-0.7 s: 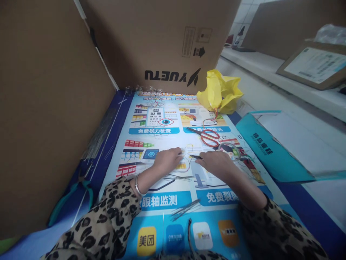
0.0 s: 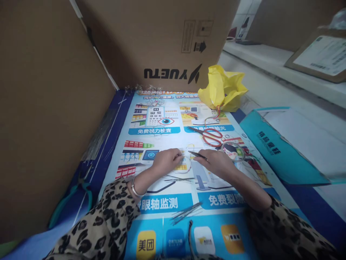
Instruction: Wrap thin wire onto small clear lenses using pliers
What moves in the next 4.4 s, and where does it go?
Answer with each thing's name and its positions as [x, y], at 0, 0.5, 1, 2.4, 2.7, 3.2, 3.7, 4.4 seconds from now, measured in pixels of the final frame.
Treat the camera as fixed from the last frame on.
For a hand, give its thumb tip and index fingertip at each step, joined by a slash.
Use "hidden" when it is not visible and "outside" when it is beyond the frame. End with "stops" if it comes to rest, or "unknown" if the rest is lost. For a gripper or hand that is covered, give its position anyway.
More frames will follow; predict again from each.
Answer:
right hand: [196, 157]/[202, 158] [194, 160]/[199, 161] [194, 162]/[198, 163] [195, 163]/[200, 163] [194, 163]/[199, 163] [195, 164]/[200, 163] [198, 161]/[197, 152] [191, 162]/[188, 156]

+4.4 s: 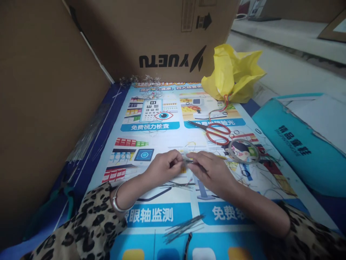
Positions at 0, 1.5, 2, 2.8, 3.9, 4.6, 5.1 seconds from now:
small pliers with yellow and black handles: [196, 164] [196, 164] [196, 164] [196, 164] [196, 164] [200, 165] [213, 155]
small clear lens with thin wire: [185, 158] [187, 160] [188, 160] [188, 162] [180, 152] [180, 150] [178, 148]
left hand: [180, 164]/[180, 166] [180, 166]/[185, 170] [185, 168]/[187, 173] [187, 169]/[186, 172] [179, 154]/[177, 157] [178, 153]/[178, 153] [176, 151]/[176, 153]
right hand: [191, 165]/[187, 157] [194, 160]/[193, 163] [191, 159]/[190, 160] [192, 154]/[189, 155] [208, 166]/[206, 158] [210, 167]/[202, 162] [215, 156]/[213, 139]

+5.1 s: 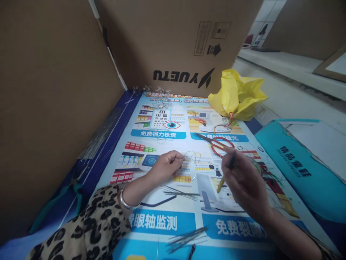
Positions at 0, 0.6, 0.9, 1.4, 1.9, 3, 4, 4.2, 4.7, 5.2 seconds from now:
small pliers with yellow and black handles: [229, 165] [213, 169] [207, 166] [203, 170] [204, 171] [204, 174] stops
small clear lens with thin wire: [185, 157] [183, 155] [184, 156] [190, 165] [192, 168] [193, 172] [191, 169] [191, 169] [191, 170] [189, 167]
left hand: [184, 160]/[183, 162] [182, 157]/[182, 158] [183, 157]/[183, 160] [189, 168]/[189, 171] [190, 172]/[193, 175] [192, 175]/[194, 180] [188, 169]/[192, 171] [187, 169]/[191, 172] [189, 173]/[192, 176] [187, 167]/[185, 170]
right hand: [221, 168]/[220, 152] [204, 179]/[208, 169] [208, 174]/[203, 161] [204, 176]/[199, 166] [205, 176]/[200, 166] [206, 179]/[199, 169] stops

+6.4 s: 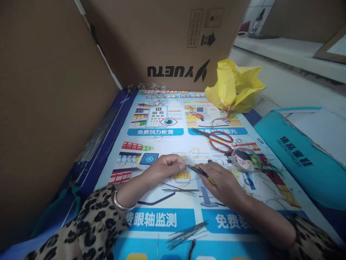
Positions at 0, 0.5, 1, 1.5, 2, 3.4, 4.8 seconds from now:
small pliers with yellow and black handles: [198, 170] [199, 172] [199, 172] [198, 176] [199, 177] [200, 174] [199, 179]
small clear lens with thin wire: [187, 165] [186, 166] [186, 169] [186, 174] [187, 173] [186, 169] [188, 177]
left hand: [187, 165]/[184, 170] [185, 166]/[183, 170] [185, 169]/[184, 173] [184, 175]/[184, 179] [186, 173]/[185, 179] [186, 168]/[184, 174] [187, 181]/[186, 181]
right hand: [202, 175]/[195, 167] [201, 176]/[195, 167] [202, 178]/[195, 168] [204, 179]/[194, 170] [202, 181]/[192, 174] [206, 178]/[197, 165] [205, 182]/[193, 172]

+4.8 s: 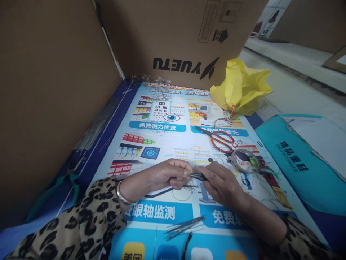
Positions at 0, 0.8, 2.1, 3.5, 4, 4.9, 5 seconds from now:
left hand: [190, 176]/[189, 177] [190, 169]/[187, 174] [188, 176]/[186, 177] [192, 175]/[192, 172] [192, 172]/[192, 170] stops
right hand: [205, 179]/[195, 168] [202, 178]/[194, 170] [204, 179]/[196, 169] [209, 178]/[202, 164] [208, 177]/[202, 162] stops

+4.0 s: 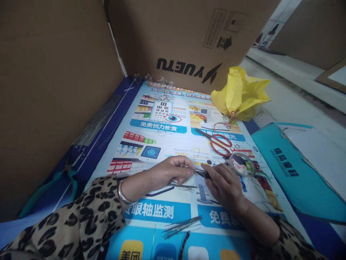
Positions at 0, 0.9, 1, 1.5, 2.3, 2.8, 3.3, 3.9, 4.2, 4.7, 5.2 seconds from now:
small pliers with yellow and black handles: [204, 173] [203, 172] [203, 172] [204, 171] [204, 171] [203, 170] [206, 170] [199, 166] stops
small clear lens with thin wire: [194, 170] [193, 169] [193, 169] [192, 167] [192, 166] [192, 166] [186, 156] [188, 159] [187, 159] stops
left hand: [194, 173]/[193, 171] [195, 172]/[193, 172] [194, 171]/[192, 170] [192, 165]/[190, 168] [191, 163]/[191, 171] [192, 166]/[190, 172] [184, 154]/[183, 161] [186, 159]/[187, 166] [187, 160]/[188, 167] [186, 162]/[186, 168] [186, 163]/[187, 170]
right hand: [207, 179]/[202, 164] [206, 176]/[202, 162] [206, 176]/[201, 162] [207, 175]/[202, 162] [206, 175]/[201, 163] [206, 175]/[200, 163] [207, 173]/[204, 163] [200, 172]/[198, 162] stops

